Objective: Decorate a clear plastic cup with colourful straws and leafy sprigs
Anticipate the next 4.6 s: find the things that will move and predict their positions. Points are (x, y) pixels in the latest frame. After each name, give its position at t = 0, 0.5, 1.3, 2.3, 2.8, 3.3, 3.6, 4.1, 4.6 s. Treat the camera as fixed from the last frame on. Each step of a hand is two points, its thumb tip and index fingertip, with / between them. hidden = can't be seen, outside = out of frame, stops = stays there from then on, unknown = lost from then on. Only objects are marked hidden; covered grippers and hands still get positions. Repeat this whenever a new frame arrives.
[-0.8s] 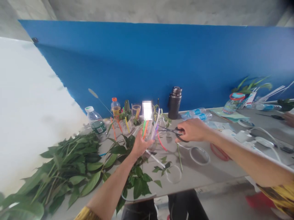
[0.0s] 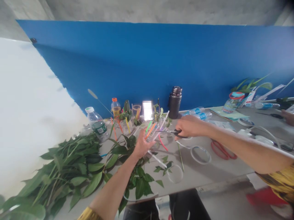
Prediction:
small black-handled scissors: (172, 132) (187, 137) (185, 148) stops
short white straw piece: (165, 118) (180, 143) stops
right hand: (175, 138)/(186, 135) (188, 146)/(194, 143) (177, 139)/(176, 138) (155, 127)/(153, 120) (158, 130)/(155, 128) (158, 130)/(156, 130) (159, 121)/(157, 122) (155, 124)/(148, 127) (156, 126)/(150, 127)

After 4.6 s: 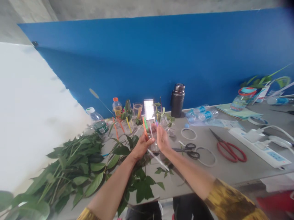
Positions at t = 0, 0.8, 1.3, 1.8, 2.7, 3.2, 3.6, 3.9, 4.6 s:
left hand: (156, 139)/(156, 125) (154, 140)/(152, 127) (155, 142)/(152, 125) (156, 141)/(153, 125) (148, 133)/(149, 129) (156, 137)/(153, 127) (156, 134)/(154, 125) (150, 133)/(150, 125) (150, 132)/(152, 125)
right hand: (157, 126)/(151, 127) (149, 135)/(149, 126) (150, 137)/(150, 124) (151, 134)/(152, 123) (153, 134)/(153, 124) (152, 131)/(153, 121) (151, 128)/(152, 121) (158, 124)/(153, 125) (155, 127)/(149, 123)

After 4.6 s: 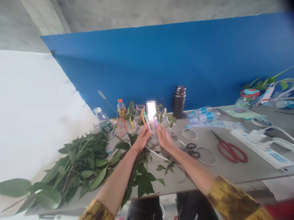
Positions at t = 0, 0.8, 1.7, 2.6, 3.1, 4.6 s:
clear plastic cup with colourful straws: (151, 130) (154, 133) (157, 131) (157, 130) (157, 129) (154, 134)
left hand: (152, 130)/(154, 125) (153, 134)/(151, 123) (148, 142)/(149, 142) (151, 138)/(151, 139) (143, 135)/(145, 135) (139, 132)/(138, 131)
right hand: (157, 126)/(151, 123) (154, 138)/(153, 127) (155, 135)/(158, 124) (157, 133)/(160, 124) (156, 135)/(160, 128) (159, 140)/(156, 127)

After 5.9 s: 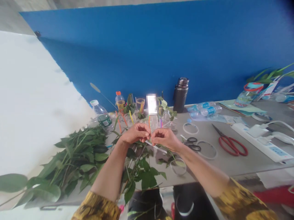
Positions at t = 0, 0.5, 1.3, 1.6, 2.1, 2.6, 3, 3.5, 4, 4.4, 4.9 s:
green foxtail grass stem: (167, 153) (173, 119) (155, 104) (155, 104) (154, 105) (153, 106) (154, 108) (159, 110) (164, 112) (169, 114) (164, 154)
left hand: (149, 134)/(149, 134) (149, 128)/(146, 131) (146, 120)/(143, 124) (146, 120)/(143, 124) (146, 121)/(143, 124) (146, 120)/(143, 123) (151, 117)/(150, 117) (155, 116)/(153, 118) (156, 120)/(155, 122) (144, 114)/(145, 116) (141, 139)/(144, 140)
right hand: (151, 140)/(153, 140) (160, 123)/(158, 126) (156, 117)/(155, 118) (156, 117)/(154, 118) (156, 117)/(154, 118) (156, 118)/(155, 120) (154, 119)/(156, 122) (159, 115)/(160, 118) (166, 116)/(168, 122) (167, 116)/(170, 124) (161, 152)/(163, 149)

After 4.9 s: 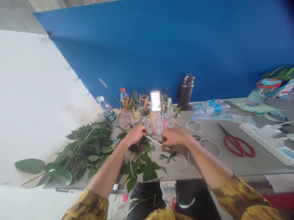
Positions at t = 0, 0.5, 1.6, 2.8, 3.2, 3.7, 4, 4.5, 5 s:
long brownish seed spike: hidden hidden (149, 156) (177, 60) (161, 72) (156, 75) (156, 77) (155, 85) (159, 98)
left hand: (144, 134)/(146, 135) (138, 135)/(141, 137) (137, 127)/(133, 126) (146, 127)/(145, 122) (154, 131)/(145, 115) (154, 133)/(146, 116) (154, 133)/(146, 116) (153, 133)/(145, 116) (152, 131)/(144, 115)
right hand: (163, 148)/(165, 145) (165, 152)/(167, 151) (152, 150)/(152, 152) (167, 101)/(166, 103) (161, 100)/(159, 102) (159, 102)/(157, 104) (159, 102)/(157, 105) (159, 107)/(157, 108) (168, 98)/(166, 101)

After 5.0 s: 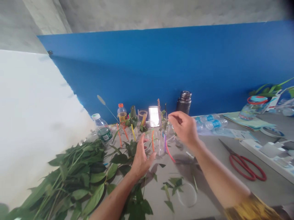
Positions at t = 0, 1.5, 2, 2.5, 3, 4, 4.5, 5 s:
sprig of tiny white flowers: hidden (86, 141) (86, 141) (86, 141) (86, 141) (82, 145) (80, 147) hidden
left hand: (153, 153)/(144, 134) (145, 153)/(150, 155) (134, 137)/(137, 140) (98, 142)/(98, 143) (113, 143)/(115, 149) (104, 133)/(104, 139) (84, 150)/(80, 153) unknown
right hand: (170, 118)/(168, 120) (164, 162)/(169, 167) (163, 164)/(167, 168) stops

